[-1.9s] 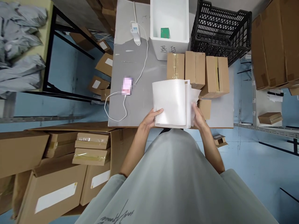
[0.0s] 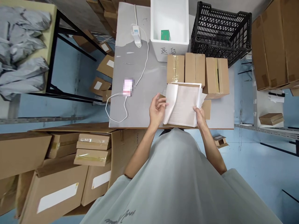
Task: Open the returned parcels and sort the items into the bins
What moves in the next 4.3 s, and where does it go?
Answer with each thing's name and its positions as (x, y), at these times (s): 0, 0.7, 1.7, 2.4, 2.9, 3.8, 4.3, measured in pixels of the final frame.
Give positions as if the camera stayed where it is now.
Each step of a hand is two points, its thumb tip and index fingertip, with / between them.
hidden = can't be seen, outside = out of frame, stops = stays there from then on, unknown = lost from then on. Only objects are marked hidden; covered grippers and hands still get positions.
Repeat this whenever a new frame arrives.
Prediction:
pair of white picture frames with brown backs: (185, 105) hidden (156, 109) stops
small white foam sheet: (171, 103) hidden (143, 108) stops
translucent white wrapping sleeve: (188, 106) hidden (156, 110) stops
cardboard box with loose flaps and white label: (205, 110) (181, 112) (182, 113) (221, 129) (257, 144) (242, 114) (243, 115)
right hand: (193, 105)/(191, 105) (192, 107)/(192, 105) (196, 118)/(207, 117) (231, 143)/(229, 146) (247, 158)/(249, 161) (238, 128)/(239, 131) (190, 113)/(190, 114)

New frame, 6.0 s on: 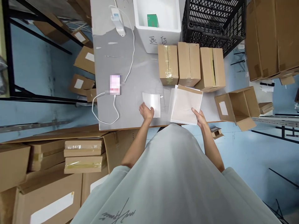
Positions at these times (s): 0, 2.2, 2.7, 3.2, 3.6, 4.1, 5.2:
pair of white picture frames with brown backs: (186, 106) (162, 107) (166, 106) (169, 106) (177, 103) (182, 105) (164, 105)
translucent white wrapping sleeve: (185, 107) (160, 106) (162, 105) (165, 104) (174, 97) (151, 102) (154, 89)
translucent white wrapping sheet: hidden (172, 99) (181, 110) (182, 104) (187, 102) (196, 105) (185, 102)
right hand: (192, 108)/(192, 108) (168, 106)/(169, 105) (175, 104)/(176, 103) (181, 107)/(179, 106) (183, 106)/(184, 103) (193, 107)/(192, 106) (188, 97)/(192, 95)

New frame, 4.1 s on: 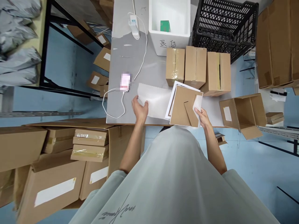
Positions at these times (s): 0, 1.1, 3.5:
pair of white picture frames with brown backs: (185, 106) (167, 104) (178, 103)
translucent white wrapping sleeve: (154, 101) (158, 88) (158, 88)
translucent white wrapping sheet: (198, 107) (188, 103) hidden
left hand: (149, 99)/(142, 97) (158, 106)/(155, 103) (168, 105)/(168, 105)
right hand: (195, 109)/(194, 109) (191, 99)/(196, 98) (194, 108)/(185, 111)

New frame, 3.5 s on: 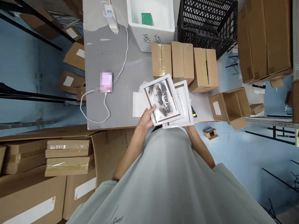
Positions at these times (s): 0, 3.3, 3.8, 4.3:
pair of white picture frames with brown backs: (168, 101) (172, 102) (183, 102) (185, 106)
left hand: (158, 104)/(157, 104) (162, 102)/(158, 102) (185, 114)/(181, 105) (173, 102)/(169, 99)
right hand: (185, 105)/(175, 109) (186, 101)/(185, 106) unknown

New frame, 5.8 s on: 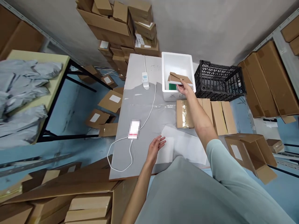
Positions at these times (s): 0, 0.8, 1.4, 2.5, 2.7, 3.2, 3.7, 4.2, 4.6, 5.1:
small white foam sheet: (166, 151) (166, 147) (154, 151) (180, 158) (182, 157) (208, 164) (269, 157) (244, 143) (250, 150) (250, 151)
translucent white wrapping sleeve: (177, 138) (177, 138) (177, 138) (168, 150) (171, 149) (208, 164) (269, 158) (244, 144) (252, 150) (253, 152)
translucent white wrapping sheet: (194, 149) (190, 146) (188, 144) (170, 148) (172, 147) (205, 159) (264, 155) (238, 141) (242, 147) (242, 149)
cardboard box with loose flaps and white label: (250, 154) (250, 154) (250, 154) (250, 154) (250, 154) (250, 154) (250, 154) (240, 146) (232, 147) (225, 146)
left hand: (160, 137)/(162, 137) (164, 151)/(154, 148) (155, 157)/(151, 155) (177, 160)/(175, 158) (171, 158)/(170, 156) (207, 165)/(204, 156) (256, 154)/(249, 148) (240, 137)/(238, 131) (236, 143)/(234, 142) (241, 161)/(237, 150)

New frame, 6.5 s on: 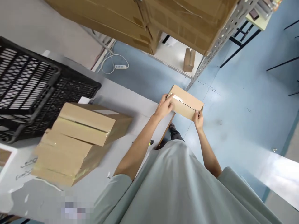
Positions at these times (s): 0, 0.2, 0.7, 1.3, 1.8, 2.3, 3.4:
cardboard box with loose flaps and white label: (185, 103) (192, 105) stops
small cardboard parcel with shiny tape: (54, 169) (54, 169) (54, 169) (54, 169) (54, 169) (55, 172) (110, 178)
left hand: (172, 105)/(174, 94) (183, 101)/(187, 95) (176, 110)/(180, 104) (126, 170)/(129, 170) (84, 208)/(89, 201) (75, 179)/(73, 176) (121, 186)/(116, 178)
right hand: (197, 111)/(195, 111) (201, 113)/(199, 115) (194, 115)/(194, 116) (142, 133)/(146, 128) (92, 188)/(101, 173) (75, 176)/(77, 159) (125, 184)/(127, 167)

